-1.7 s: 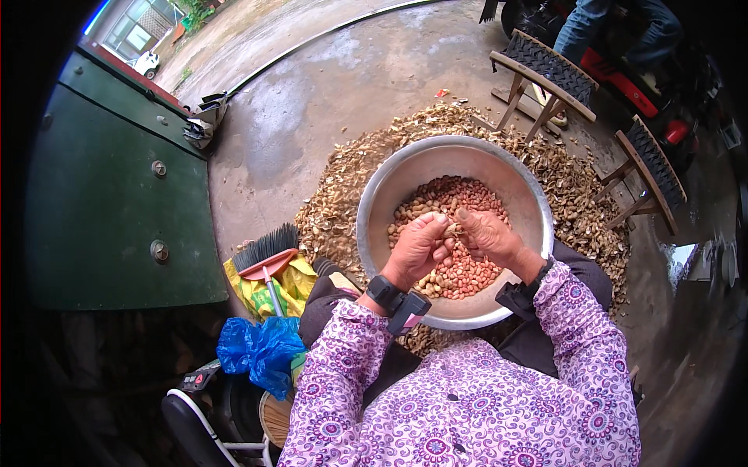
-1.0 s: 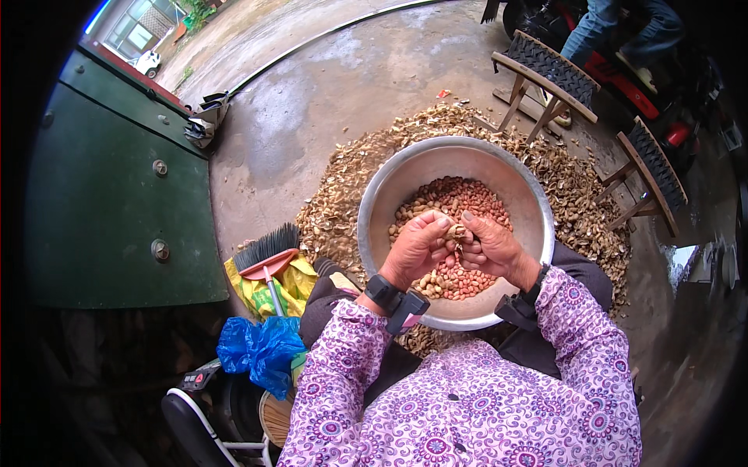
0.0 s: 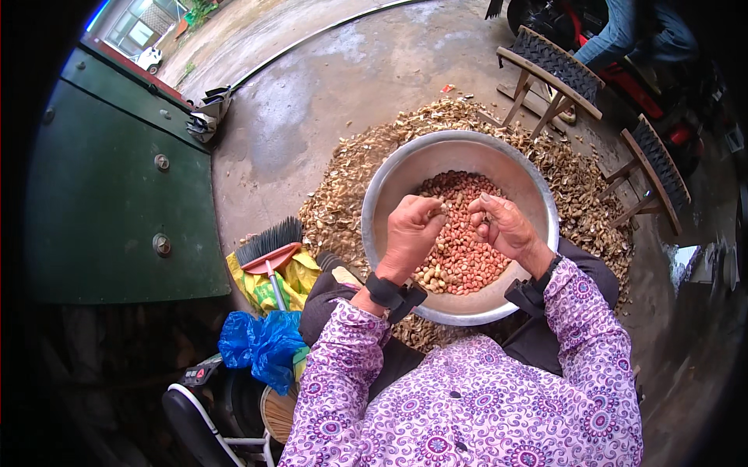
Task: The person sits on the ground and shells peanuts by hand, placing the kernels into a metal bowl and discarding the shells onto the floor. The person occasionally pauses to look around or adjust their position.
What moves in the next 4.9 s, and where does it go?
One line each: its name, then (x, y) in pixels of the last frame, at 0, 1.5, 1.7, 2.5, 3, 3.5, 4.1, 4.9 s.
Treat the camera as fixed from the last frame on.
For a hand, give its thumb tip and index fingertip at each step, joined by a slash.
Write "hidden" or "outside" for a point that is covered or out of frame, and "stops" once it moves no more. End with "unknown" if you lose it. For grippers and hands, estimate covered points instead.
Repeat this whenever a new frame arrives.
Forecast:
left hand: (443, 218)/(440, 209) (465, 234)/(463, 231) (462, 239)/(469, 236) (453, 220)/(453, 216) (447, 224)/(449, 219) (453, 221)/(452, 215) (412, 213)/(417, 206) (406, 213)/(413, 209)
right hand: (483, 196)/(477, 207) (461, 225)/(471, 236) (460, 224)/(469, 236) (484, 195)/(478, 216) (477, 196)/(470, 213) (588, 158)/(571, 160) (468, 274)/(462, 264) (482, 253)/(487, 256)

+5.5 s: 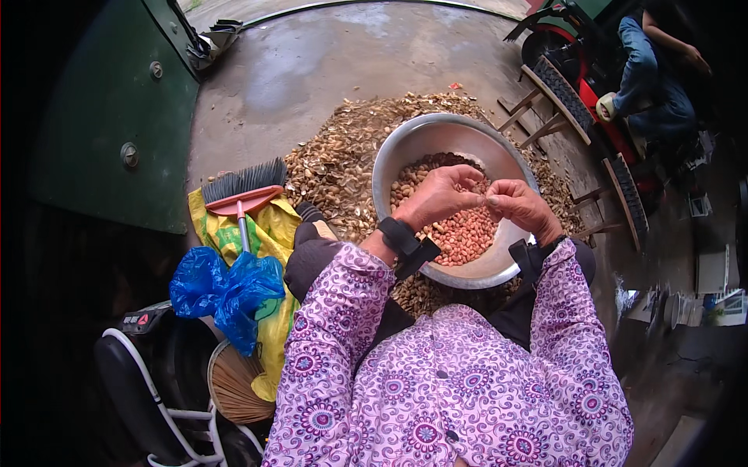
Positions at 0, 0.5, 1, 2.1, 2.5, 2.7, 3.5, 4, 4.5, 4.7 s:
peanut pod: (485, 197) (489, 180) (491, 183) (487, 187) (486, 184) (486, 183) (483, 178) (483, 180) (481, 174) (474, 177)
left hand: (479, 198)/(480, 179) (483, 173)/(482, 175) (486, 179)/(486, 186) (489, 185)/(489, 185) (493, 189)/(494, 189) (497, 190)/(497, 189) (487, 182)/(485, 187) (477, 172)/(480, 176) (476, 177)/(478, 172) (472, 179)/(475, 173)
right hand: (491, 197)/(490, 202) (496, 188)/(494, 181) (497, 184)/(495, 185) (495, 186)/(470, 168) (499, 194)/(463, 168) (496, 194)/(466, 180) (491, 170)/(478, 186) (488, 174)/(481, 186) (496, 169)/(484, 173) (496, 168)/(482, 173)

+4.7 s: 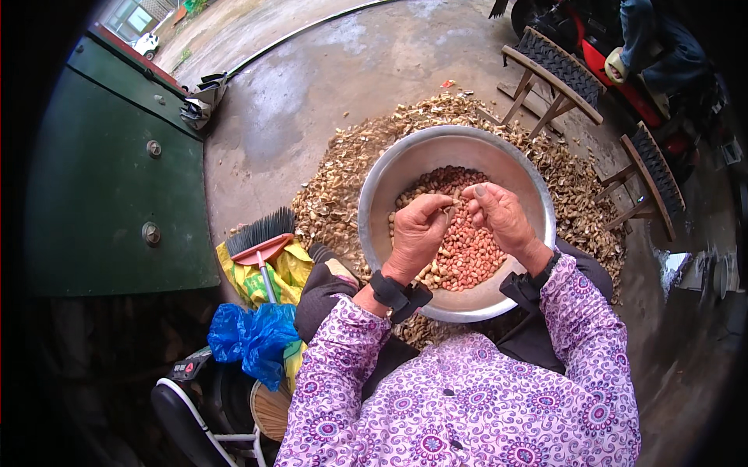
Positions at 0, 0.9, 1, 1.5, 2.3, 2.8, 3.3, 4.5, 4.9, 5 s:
left hand: (449, 211)/(451, 205) (413, 188)/(416, 179) (404, 185)/(409, 178) (357, 212)/(366, 204) (373, 210)/(383, 203) (353, 247)/(362, 238) (356, 261)/(363, 251) (367, 269)/(376, 260) (372, 264)/(381, 255) (377, 264)/(384, 256)
right hand: (477, 191)/(465, 197) (566, 159)/(549, 167) (536, 172)/(525, 180) (455, 236)/(452, 213) (489, 271)/(486, 260) (460, 215)/(465, 188) (411, 215)/(420, 190) (404, 216)/(411, 197) (428, 283)/(425, 273) (447, 252)/(446, 242)

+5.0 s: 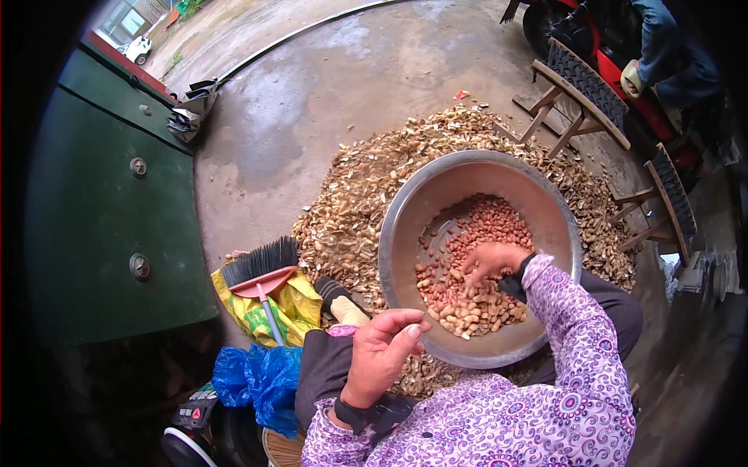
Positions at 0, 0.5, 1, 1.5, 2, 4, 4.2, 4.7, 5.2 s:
left hand: (414, 327)/(420, 315) (422, 318)/(427, 306) (433, 306)/(440, 296) (437, 304)/(442, 293) unknown
right hand: (471, 287)/(467, 273) (496, 216)/(493, 212) (507, 239)/(504, 237) (472, 237)/(469, 230) (469, 243)/(469, 235) (505, 226)/(510, 219) (504, 227)/(508, 223) (494, 240)/(494, 241) (511, 228)/(500, 228)

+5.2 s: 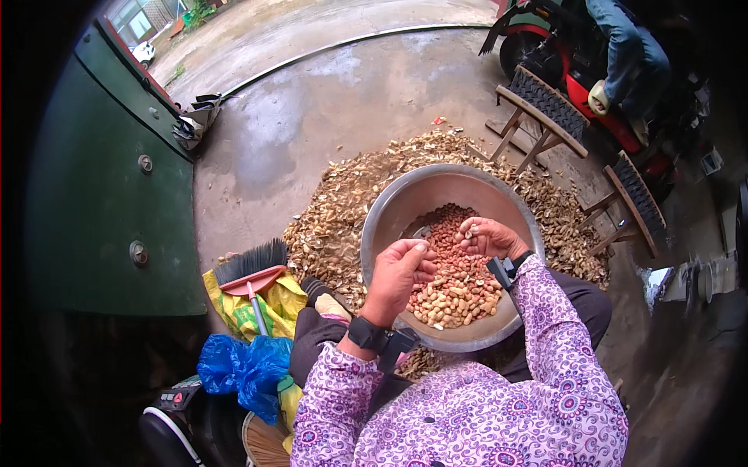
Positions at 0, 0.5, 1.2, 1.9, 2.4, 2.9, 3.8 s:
left hand: (421, 244)/(427, 245) (418, 228)/(427, 233) (424, 227)/(428, 228) (445, 239)/(453, 230) (459, 236)/(465, 235) (460, 243)/(463, 238) (463, 256)/(463, 251)
right hand: (473, 227)/(465, 228) (538, 188)/(512, 205) (538, 181)/(522, 195) (499, 205)/(490, 218) (473, 228)/(468, 236) (476, 235)/(472, 242) (467, 245)/(461, 243)

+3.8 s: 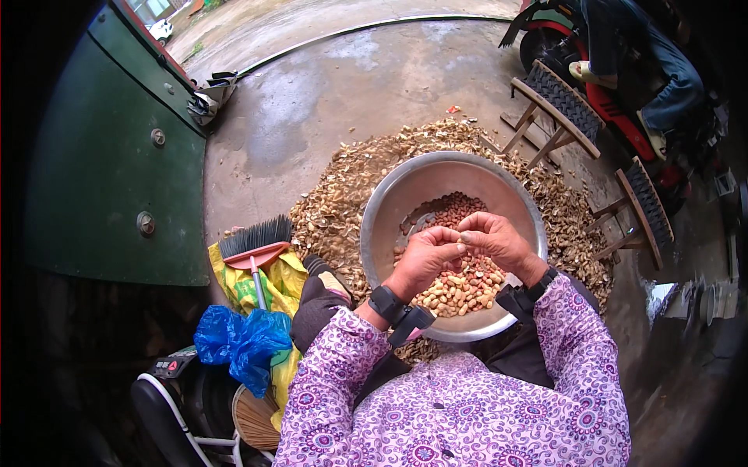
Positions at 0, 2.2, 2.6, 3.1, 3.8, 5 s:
peanut pod: (462, 239) (453, 241) (450, 240) (424, 221) (447, 247) hidden
left hand: (462, 245)/(463, 240) (455, 248)/(455, 245) (450, 244)/(452, 244) (422, 223)/(424, 220) (449, 254)/(449, 245) (368, 214)/(376, 208)
right hand: (467, 234)/(462, 232) (458, 228)/(447, 249) (456, 232)/(448, 254) (457, 238)/(459, 243) (455, 243)/(454, 250) (491, 264)/(492, 262)

